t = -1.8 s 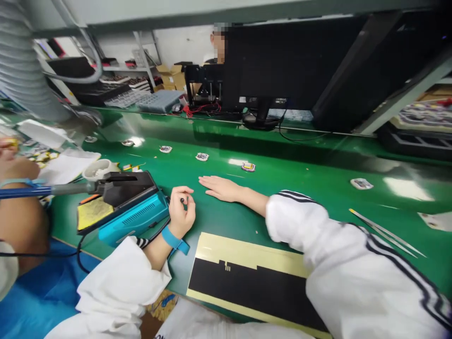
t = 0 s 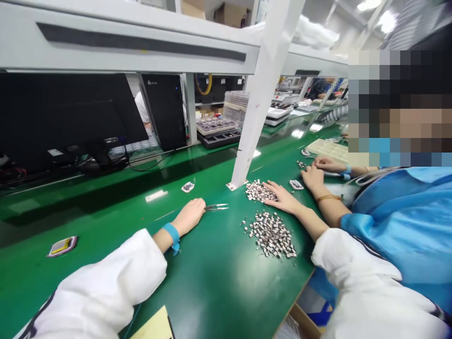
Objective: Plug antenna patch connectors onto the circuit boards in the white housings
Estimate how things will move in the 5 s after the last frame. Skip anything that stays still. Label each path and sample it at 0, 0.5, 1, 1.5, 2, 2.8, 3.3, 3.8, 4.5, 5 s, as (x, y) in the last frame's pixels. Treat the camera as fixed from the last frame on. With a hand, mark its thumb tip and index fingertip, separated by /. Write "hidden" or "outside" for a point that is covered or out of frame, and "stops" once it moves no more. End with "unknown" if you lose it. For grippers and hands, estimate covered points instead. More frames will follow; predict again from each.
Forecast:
metal tweezers with yellow end: (214, 207) (214, 207) (214, 207) (214, 207) (214, 207) (214, 207) (207, 223) hidden hidden hidden
pile of small white antenna patches: (258, 192) (264, 193) (264, 193) (264, 193) (264, 193) (263, 194) (258, 191) (266, 194) (267, 198) (245, 203)
pile of small dark and silver antenna patches: (271, 234) (259, 233) (276, 226) (285, 235) (290, 239) (284, 237) stops
small black pry tool: (136, 261) (169, 238) (186, 246) (263, 211) (268, 220) (255, 249) stops
left hand: (207, 209)/(205, 212) (168, 240)/(167, 243) (188, 251)/(178, 260) (266, 215)/(269, 209) (271, 220)/(275, 218) (206, 243)/(208, 215) (211, 224)/(211, 224) (268, 210)/(259, 178) (275, 206)/(265, 186) (253, 209)/(244, 191)
right hand: (263, 201)/(262, 184) (246, 237)/(241, 212) (260, 233)/(252, 219) (275, 214)/(269, 210) (313, 164)/(305, 163) (273, 206)/(272, 181) (262, 204)/(261, 179) (263, 185)/(260, 176) (266, 188)/(259, 183) (241, 193)/(239, 189)

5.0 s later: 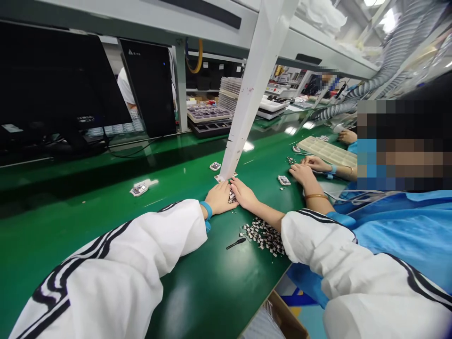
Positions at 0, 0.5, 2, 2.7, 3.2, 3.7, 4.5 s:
metal tweezers with yellow end: hidden hidden (125, 279) (8, 336) (8, 336) outside outside
pile of small white antenna patches: (232, 196) (217, 203) (176, 227) (152, 252) (97, 286) (121, 275) (55, 319)
yellow sheet with black stickers: (126, 323) (126, 323) (126, 323) outside outside outside outside
left hand: (239, 203)/(231, 184) (220, 212)/(214, 192) (111, 277)/(113, 277) outside outside outside outside
right hand: (229, 186)/(227, 181) (214, 188)/(215, 187) (181, 207)/(178, 205) (148, 213)/(147, 208) (111, 245)/(112, 241) (140, 296)/(131, 244) (46, 284)/(59, 262)

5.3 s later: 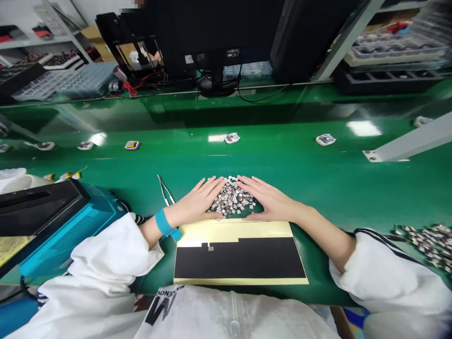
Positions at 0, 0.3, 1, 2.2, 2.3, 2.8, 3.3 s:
pile of small white antenna patches: (232, 198) (228, 197) (199, 192) (194, 197) stops
left hand: (223, 216)/(227, 180) (217, 235)/(225, 202) (204, 227)/(212, 225) (158, 191)/(167, 192) (158, 191)/(166, 194) (180, 212)/(178, 174) (189, 214)/(188, 177)
right hand: (246, 221)/(237, 183) (236, 222)/(228, 180) (207, 215)/(203, 178) unknown

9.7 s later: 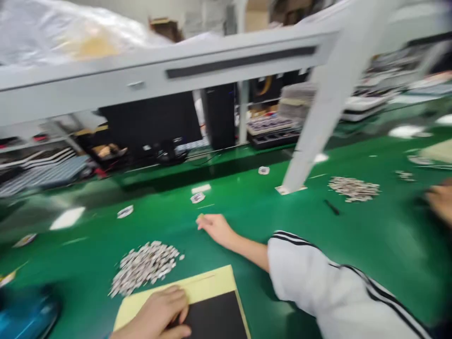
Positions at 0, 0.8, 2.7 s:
metal tweezers with yellow end: (200, 221) (207, 230) (251, 203)
right hand: (196, 225)/(196, 232) (191, 236)/(205, 243) (255, 212)/(257, 213)

